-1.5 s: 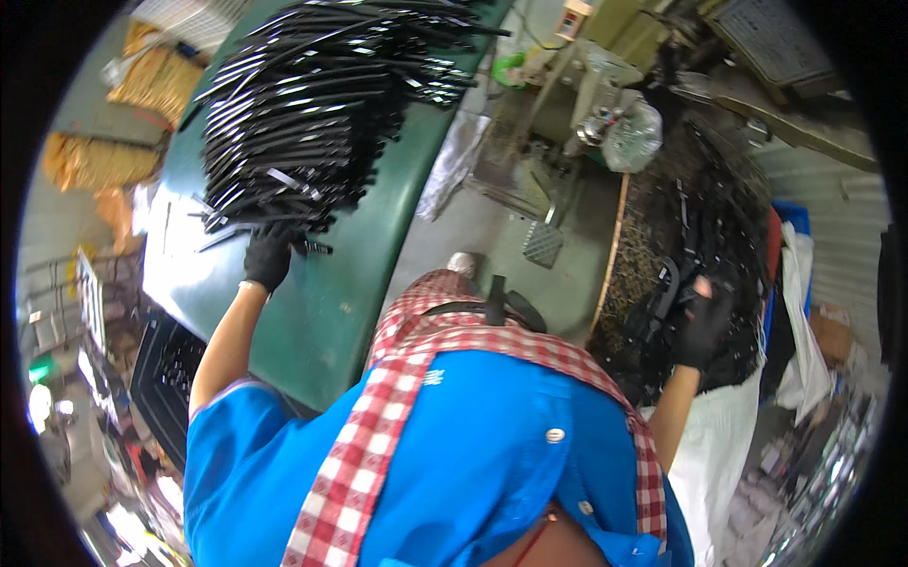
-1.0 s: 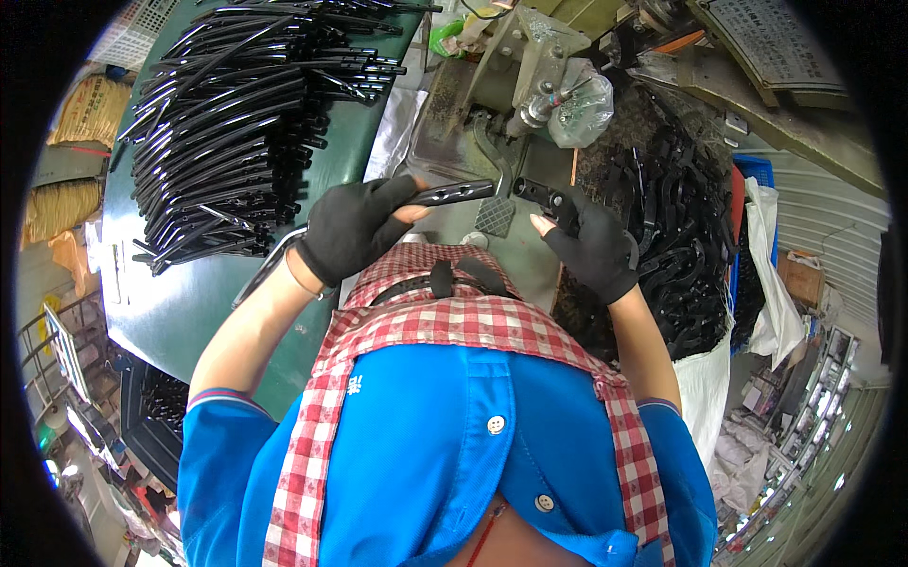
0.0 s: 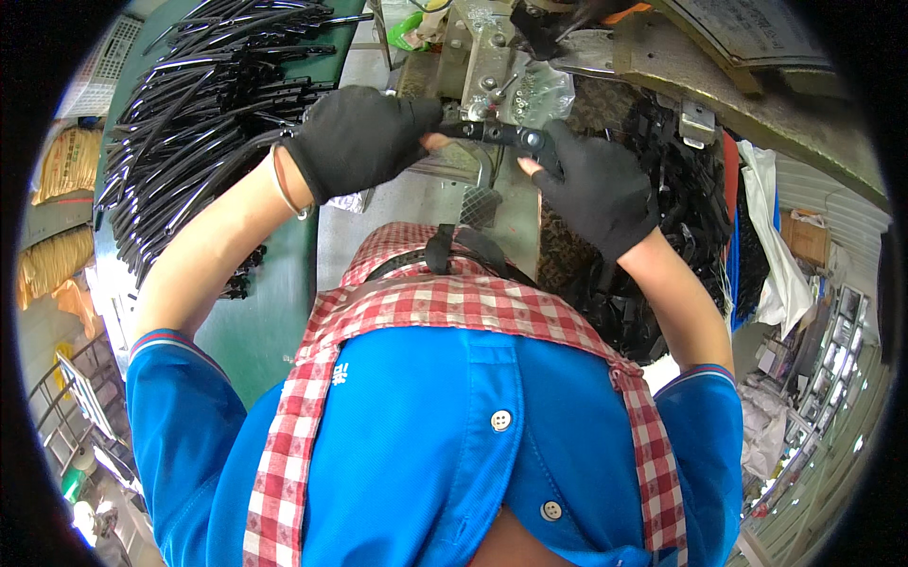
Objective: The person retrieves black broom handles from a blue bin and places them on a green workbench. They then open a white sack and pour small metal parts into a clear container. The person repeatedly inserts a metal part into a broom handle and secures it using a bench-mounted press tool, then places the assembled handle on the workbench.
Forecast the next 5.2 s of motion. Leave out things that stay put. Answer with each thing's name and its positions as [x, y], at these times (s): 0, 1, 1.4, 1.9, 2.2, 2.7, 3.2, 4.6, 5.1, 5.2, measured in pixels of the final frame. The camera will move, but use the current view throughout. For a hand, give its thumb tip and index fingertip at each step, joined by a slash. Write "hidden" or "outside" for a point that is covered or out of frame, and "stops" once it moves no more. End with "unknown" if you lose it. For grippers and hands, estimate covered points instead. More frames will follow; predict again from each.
bent black metal tube: [340, 130] [379, 54] [344, 60] [333, 67] [343, 77] [293, 200] [292, 254] [209, 330] stops
curved black plastic lever: [570, 153] [574, 116] [574, 120] [570, 111] [592, 101] [583, 182] [589, 225] [279, 332] stops
bent black metal tube: hidden hidden hidden hidden hidden hidden hidden hidden [176, 229] [210, 211]
left hand: [435, 144]/[422, 120] [466, 89]/[460, 72] [452, 83]/[448, 62] [438, 91]/[433, 64] [455, 88]/[445, 68] [351, 194]/[357, 164] [392, 257]/[378, 234] [187, 320]/[182, 303] [180, 234]/[173, 208] [219, 215]/[215, 189]
right hand: [527, 165]/[544, 137] [530, 132]/[548, 118] [548, 139]/[562, 118] [528, 109]/[533, 99] [522, 106]/[525, 94] [538, 88]/[540, 90] [533, 74]/[526, 71] [499, 204]/[499, 198] [593, 159]/[606, 151] [598, 160]/[592, 149]

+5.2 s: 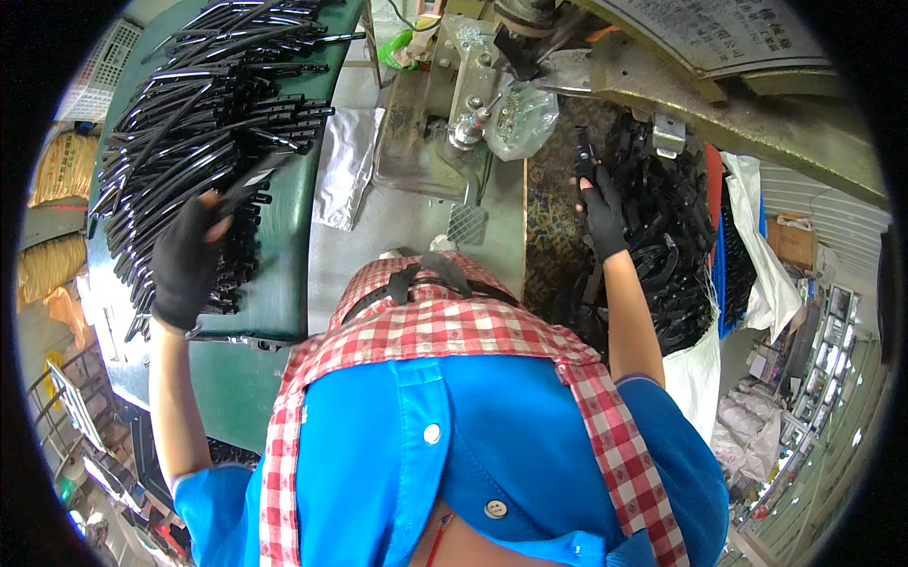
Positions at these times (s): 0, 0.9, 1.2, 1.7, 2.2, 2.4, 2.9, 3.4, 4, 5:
bent black metal tube: [206, 220] [346, 155] [374, 75] [370, 75] [357, 78] [359, 81] [379, 92] [153, 368] [213, 365] [213, 365]
curved black plastic lever: [587, 173] [559, 173] [578, 113] [564, 119] [559, 138] [559, 139] [590, 105] [262, 333] [266, 376] [266, 376]
left hand: [214, 224]/[211, 199] [414, 168]/[386, 148] [439, 95]/[418, 77] [435, 91]/[421, 73] [429, 103]/[428, 72] [422, 106]/[424, 76] [439, 109]/[459, 82] [206, 352]/[208, 343] [172, 331]/[160, 313] [109, 225]/[104, 202]
right hand: [583, 176]/[577, 165] [533, 158]/[545, 164] [550, 108]/[547, 101] [535, 102]/[545, 114] [540, 138]/[547, 136] [516, 162]/[516, 151] [510, 126]/[518, 111] [521, 125]/[522, 121] [532, 87]/[524, 89] [624, 201]/[647, 180]

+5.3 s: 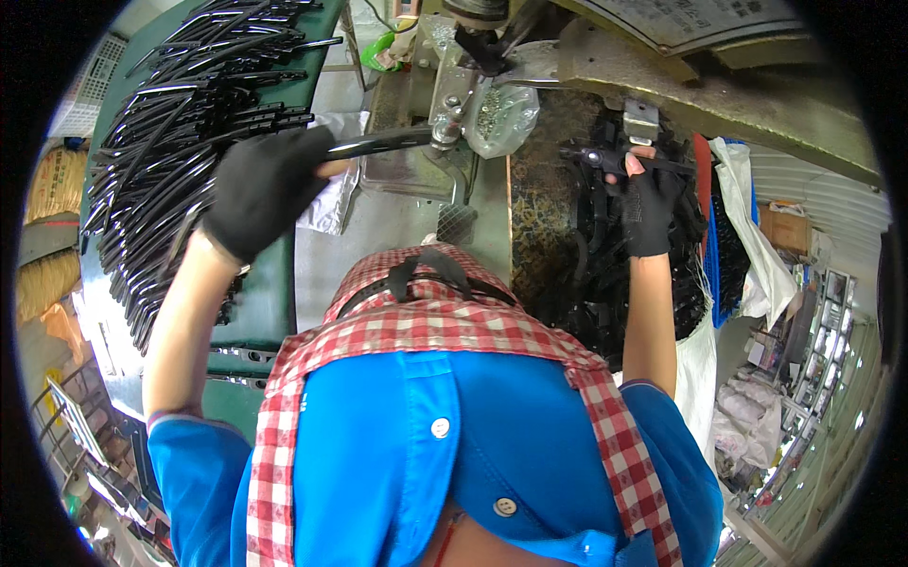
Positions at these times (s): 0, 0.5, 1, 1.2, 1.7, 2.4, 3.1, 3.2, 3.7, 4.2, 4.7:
bent black metal tube: [284, 163] [313, 163] [336, 139] [349, 98] [342, 84] [335, 78] [333, 92] [300, 125] [176, 376] [191, 370] [196, 368]
curved black plastic lever: [624, 160] [553, 160] [536, 133] [542, 109] [551, 111] [543, 136] [550, 91] [525, 106] [259, 356] [272, 378] [250, 379]
left hand: [338, 169]/[331, 143] [407, 175]/[385, 148] [416, 147]/[390, 137] [429, 111]/[403, 97] [438, 100]/[420, 83] [416, 104]/[421, 78] [413, 98]/[433, 79] [378, 124]/[399, 100] [197, 371]/[201, 367] [205, 367]/[205, 351] [170, 265]/[163, 252]
right hand: [626, 162]/[629, 154] [557, 137]/[540, 143] [534, 110]/[535, 121] [547, 92]/[549, 102] [555, 96]/[550, 110] [532, 140]/[515, 145] [503, 123]/[503, 113] [499, 117]/[504, 104] [509, 119]/[510, 121] [529, 73]/[528, 68] [516, 93]/[515, 80]

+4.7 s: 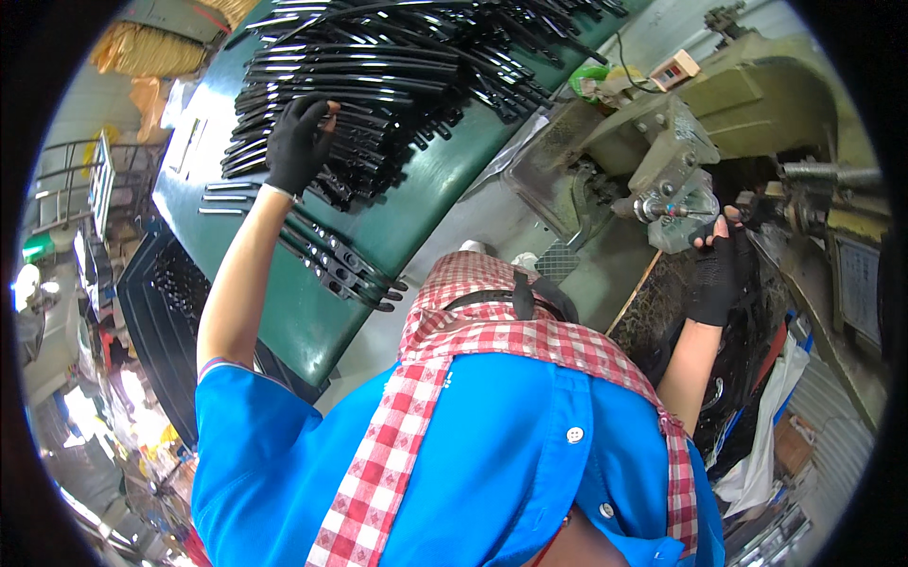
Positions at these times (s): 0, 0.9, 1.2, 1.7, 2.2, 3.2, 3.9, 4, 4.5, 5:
bent black metal tube: hidden [345, 13] [589, 86] [585, 161] [608, 151] [632, 106] [617, 107] [622, 114] [534, 128] [251, 257]
curved black plastic lever: hidden [712, 331] [697, 304] [678, 294] [688, 281] [703, 252] [705, 252] [708, 254] [669, 246] [337, 308]
left hand: [331, 122]/[334, 106] [297, 32]/[305, 13] [500, 85]/[504, 59] [590, 205]/[563, 168] [622, 197]/[598, 162] [655, 165]/[646, 136] [644, 168]/[651, 143] [647, 172]/[663, 148] [556, 158]/[572, 156] [264, 266]/[271, 267]
right hand: [718, 221]/[721, 210] [703, 328]/[713, 338] [694, 293]/[708, 285] [662, 289]/[687, 266] [672, 277]/[698, 262] [678, 235]/[696, 238] [663, 213]/[668, 212] [657, 210]/[663, 205] [681, 209]/[686, 207] [723, 212]/[717, 208]

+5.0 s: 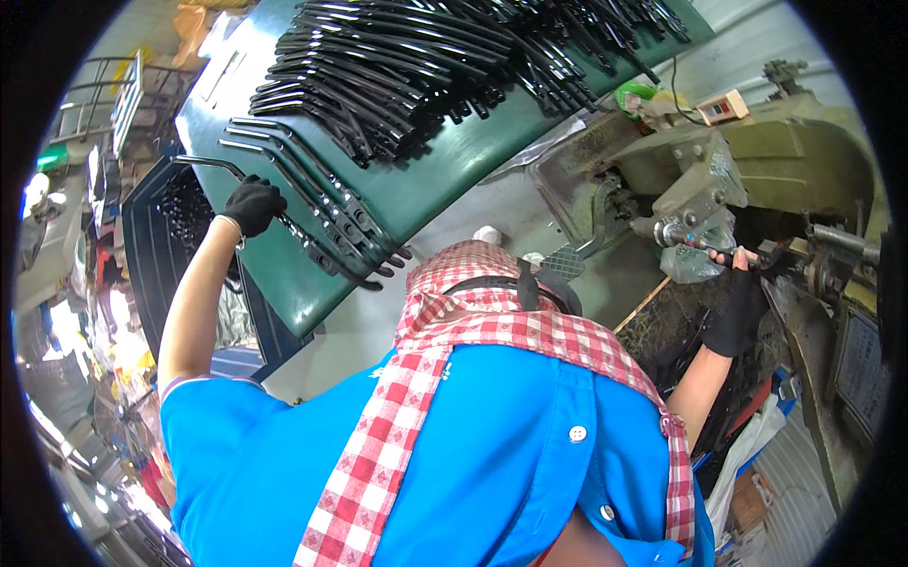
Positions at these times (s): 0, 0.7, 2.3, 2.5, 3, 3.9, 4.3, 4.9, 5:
bent black metal tube: [260, 198] [291, 186] stops
curved black plastic lever: [335, 264] [346, 248] stops
bent black metal tube: hidden hidden [640, 165] [631, 162] [654, 164] [672, 123] [661, 121] [675, 147] [669, 153]
curved black plastic lever: hidden hidden [666, 333] [670, 332] [682, 310] [708, 286] [721, 296] [746, 300] [753, 301]
left hand: [271, 209]/[278, 211] [358, 64]/[354, 53] [617, 200]/[599, 157] [604, 198]/[587, 152] [633, 198]/[619, 152] [674, 176]/[676, 150] [661, 170]/[673, 151] [690, 206]/[706, 197] [686, 203]/[699, 200]
right hand: [740, 254]/[735, 249] [731, 270]/[730, 266] [661, 341]/[672, 317] [661, 333]/[684, 309] [673, 302]/[695, 297] [691, 266]/[712, 273] [647, 282]/[654, 282] [681, 250]/[687, 246] [680, 247]/[685, 241]

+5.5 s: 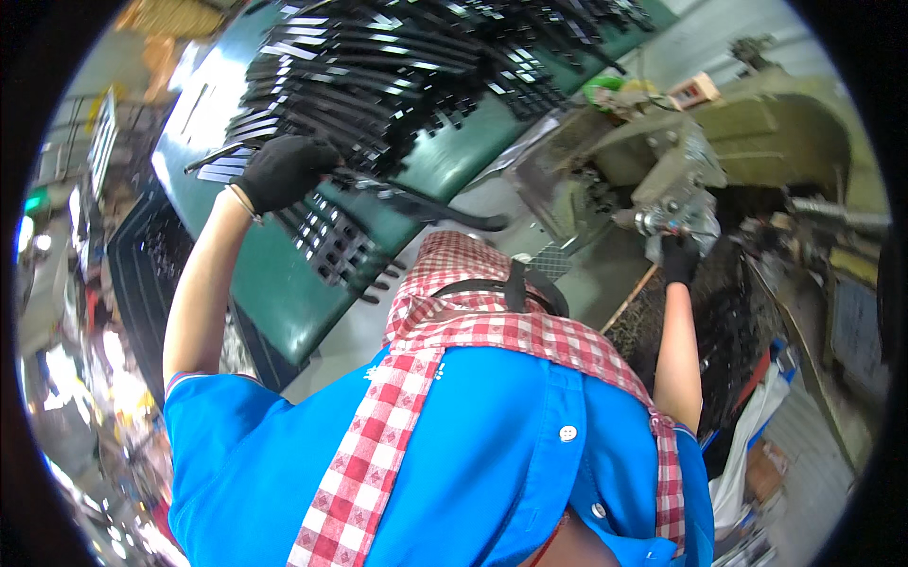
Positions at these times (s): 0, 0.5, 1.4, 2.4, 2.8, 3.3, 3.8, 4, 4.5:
bent black metal tube: [291, 163] [253, 243] [333, 234] stops
curved black plastic lever: [437, 211] [319, 302] [344, 277] stops
bent black metal tube: hidden hidden hidden [602, 166] [590, 184] [586, 176] [613, 120] [611, 121] [622, 118]
curved black plastic lever: hidden hidden hidden [726, 333] [715, 324] [702, 309] [721, 269] stops
left hand: [316, 181]/[326, 173] [273, 251]/[265, 246] outside [629, 218]/[602, 181] [622, 231]/[600, 202] [616, 225]/[595, 194] [639, 164]/[625, 136] [637, 166]/[622, 139] [652, 171]/[631, 141]
right hand: [663, 231]/[666, 229] [726, 235]/[723, 228] [649, 299]/[647, 296] [759, 363]/[746, 363] [749, 344]/[733, 352] [742, 316]/[723, 332] [738, 272]/[737, 256] [731, 268]/[730, 257] [726, 259]/[722, 251]

